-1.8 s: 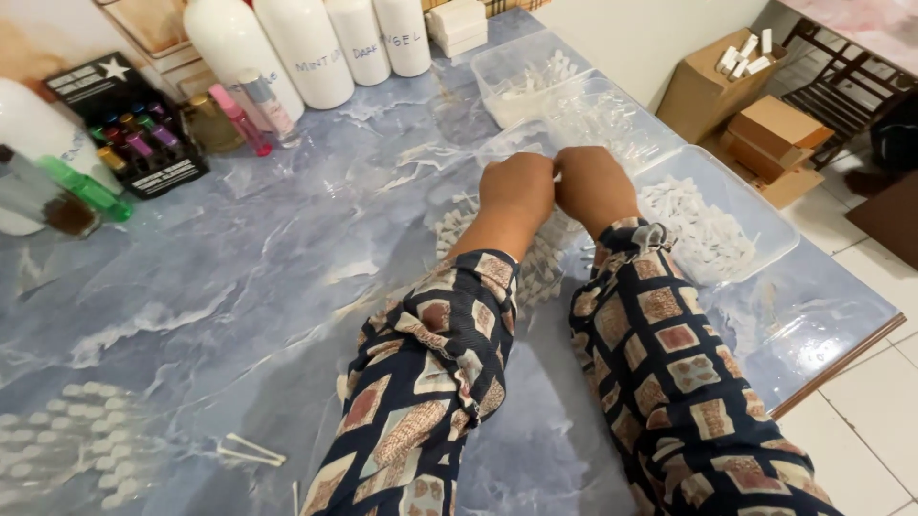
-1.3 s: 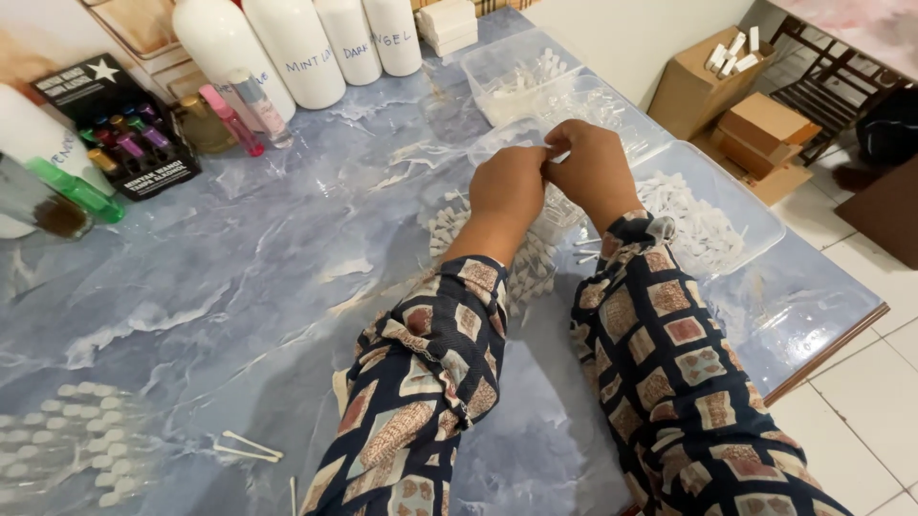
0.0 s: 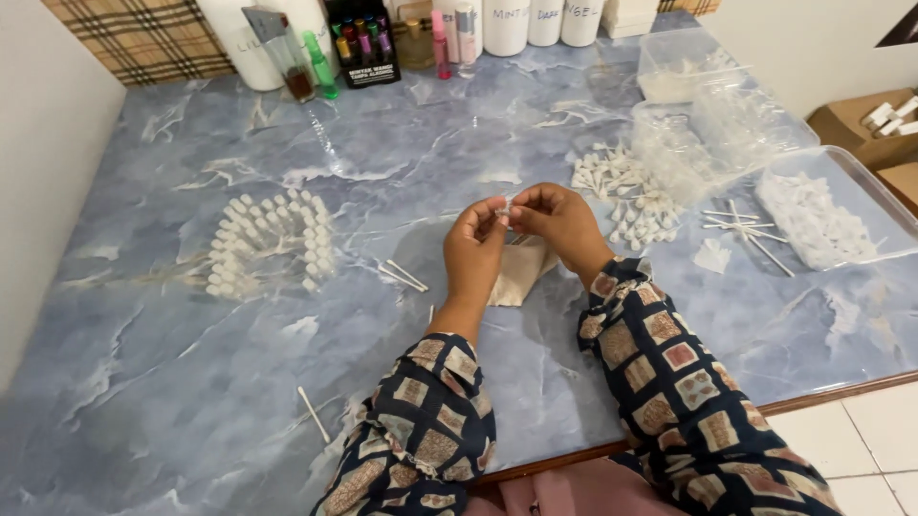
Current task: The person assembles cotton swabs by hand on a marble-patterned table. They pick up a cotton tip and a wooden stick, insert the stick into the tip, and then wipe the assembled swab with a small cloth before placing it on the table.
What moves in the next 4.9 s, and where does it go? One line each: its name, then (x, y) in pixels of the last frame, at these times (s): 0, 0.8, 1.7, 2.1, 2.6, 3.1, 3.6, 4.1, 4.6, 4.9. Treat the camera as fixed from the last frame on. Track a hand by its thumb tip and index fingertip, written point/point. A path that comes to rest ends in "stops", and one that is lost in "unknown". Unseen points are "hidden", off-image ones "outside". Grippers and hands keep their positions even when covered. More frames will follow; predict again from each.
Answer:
small clear vial with white tip: (503, 214) (507, 206) (504, 205) (508, 206) (513, 198) (514, 196) (516, 194) (512, 194) stops
left hand: (504, 219)/(500, 200) (503, 211)/(498, 190) (509, 211)/(499, 192) (506, 210)/(501, 187) (509, 205)/(504, 188) (502, 196)/(509, 184) (505, 201)/(512, 191) stops
right hand: (511, 210)/(514, 202) (513, 210)/(508, 193) (518, 213)/(504, 185) (520, 208)/(512, 191) (522, 198)/(518, 177) stops

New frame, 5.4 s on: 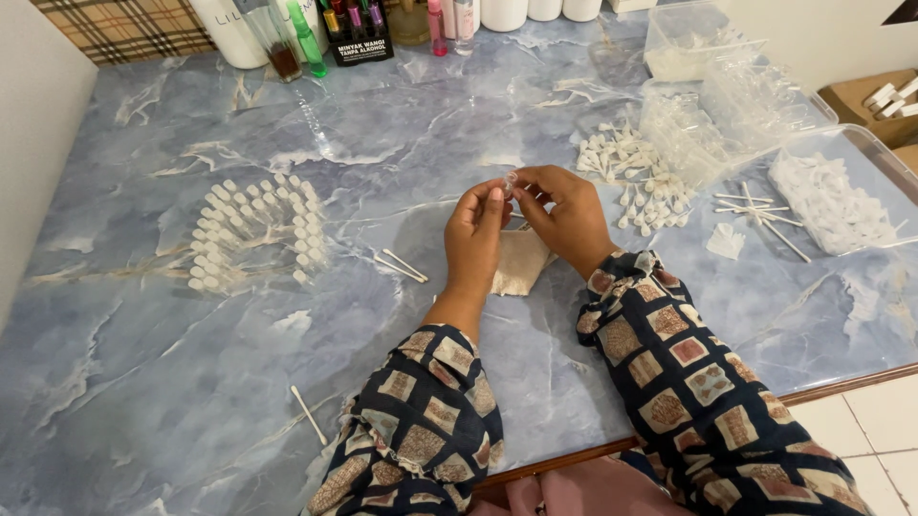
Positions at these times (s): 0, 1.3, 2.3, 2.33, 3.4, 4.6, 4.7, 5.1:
right hand: (516, 190)/(513, 173) (516, 190)/(512, 170) (518, 190)/(513, 175) (518, 191)/(513, 175) (502, 206)/(509, 168) stops

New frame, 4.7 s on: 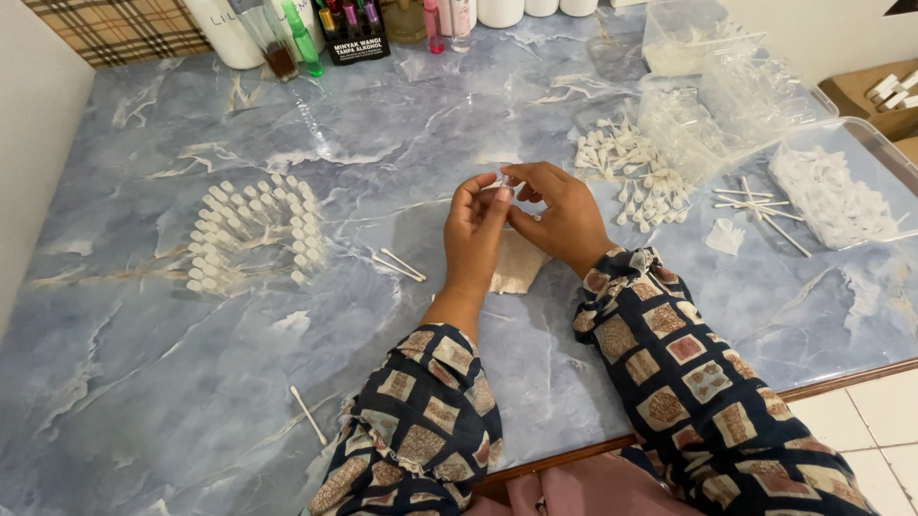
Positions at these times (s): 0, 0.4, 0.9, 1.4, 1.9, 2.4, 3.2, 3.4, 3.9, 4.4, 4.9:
left hand: (505, 192)/(493, 176) (495, 192)/(492, 175) (501, 196)/(485, 177) (496, 196)/(481, 179) (514, 201)/(504, 183) (503, 200)/(489, 181) (515, 199)/(511, 185) (516, 200)/(505, 186) (514, 194)/(499, 181) (502, 200)/(494, 180) (511, 201)/(502, 187)
right hand: (505, 204)/(504, 169) (505, 205)/(503, 169) (512, 196)/(511, 180) (513, 192)/(514, 180) (513, 189)/(511, 173) (515, 192)/(512, 178) (512, 186)/(513, 169) (509, 188)/(509, 174) stops

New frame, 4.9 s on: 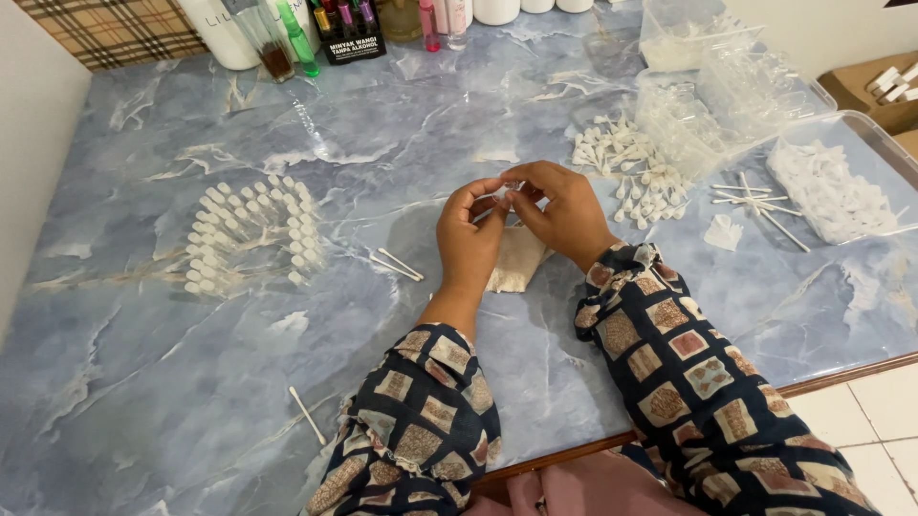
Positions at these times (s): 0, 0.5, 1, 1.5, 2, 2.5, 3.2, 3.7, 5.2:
small clear vial with white tip: (503, 191) (506, 187) (492, 191) (479, 191) (479, 194) (491, 181) (497, 179) (505, 174) hidden
small beige cloth: (514, 259) (514, 259) (514, 259) (513, 258) (516, 236) (510, 217) stops
left hand: (508, 197)/(498, 183) (512, 198)/(502, 178) (499, 198)/(488, 175) (489, 195)/(478, 172) (490, 195)/(481, 173) (506, 196)/(494, 171) stops
right hand: (510, 190)/(504, 175) (511, 184)/(507, 165) (512, 202)/(506, 189) (513, 228)/(518, 209) (525, 211)/(518, 206) (511, 182)/(518, 169) (511, 189)/(512, 182) stops

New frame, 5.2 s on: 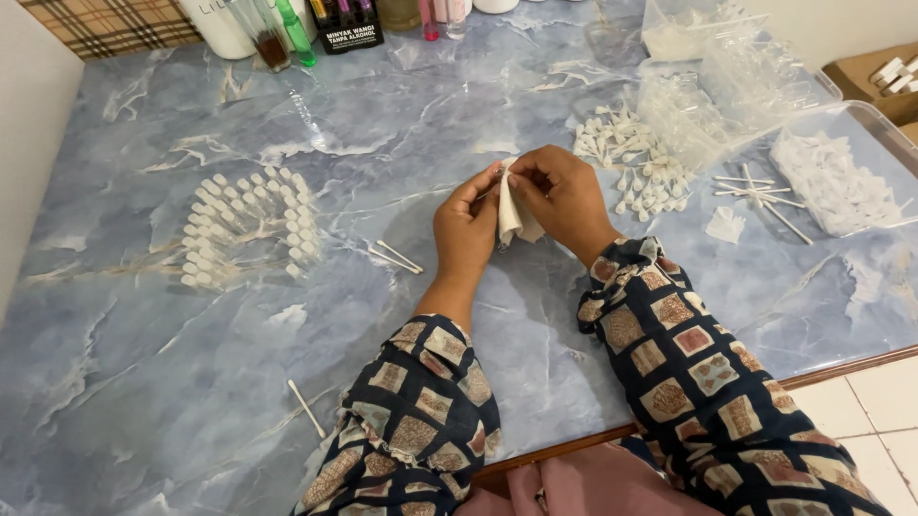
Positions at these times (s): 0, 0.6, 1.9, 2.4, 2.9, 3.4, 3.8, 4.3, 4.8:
small clear vial with white tip: hidden (493, 172) hidden (476, 178) (471, 178) (475, 186) (465, 187) (483, 187) (486, 204)
small beige cloth: (515, 209) (512, 206) (514, 206) (511, 238) stops
white cotton swab: (512, 197) (512, 197) (512, 197) (512, 197) (512, 197) (519, 182) (512, 172) (506, 177) (505, 194)
left hand: (500, 186)/(496, 162) (496, 181)/(491, 161) (481, 178)/(485, 162) (486, 182)/(481, 163) (467, 183)/(470, 160) (488, 188)/(477, 163) (475, 182)/(466, 163) (492, 196)/(486, 168) (502, 209)/(502, 185)
right hand: (511, 178)/(514, 171) (510, 175)/(497, 159) (504, 180)/(506, 162) (502, 212)/(495, 195) (533, 187)/(531, 175) (547, 185)/(548, 186) (540, 171)/(546, 175) (522, 179)/(527, 180) (523, 182)/(524, 189)

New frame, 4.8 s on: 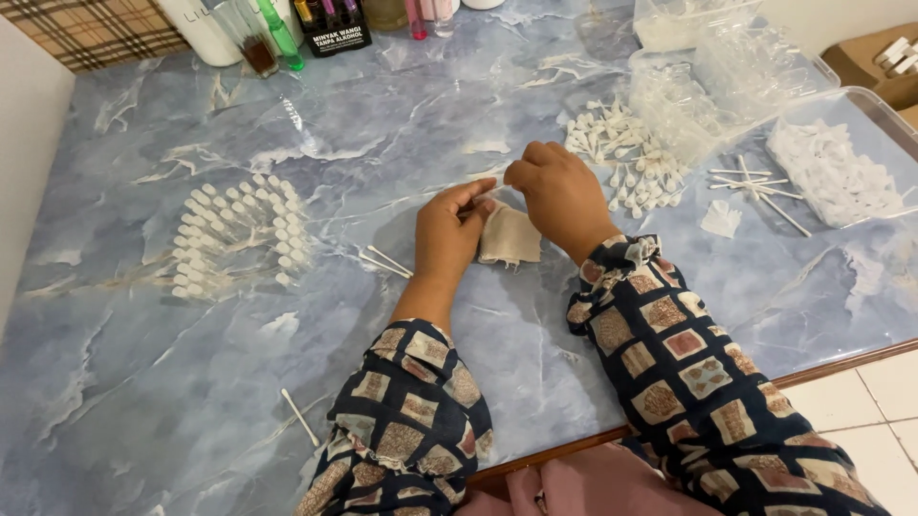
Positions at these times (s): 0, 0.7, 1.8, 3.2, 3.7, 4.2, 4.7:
white cotton swab: (496, 191) (502, 190) (503, 193) (504, 193) (507, 191) (507, 192) (515, 183)
right hand: (516, 178)/(518, 185) (524, 182)/(525, 185) (523, 187)/(523, 187) (525, 191)/(523, 189) (529, 187)/(526, 185) (528, 192)/(526, 188) (542, 189)/(543, 181)

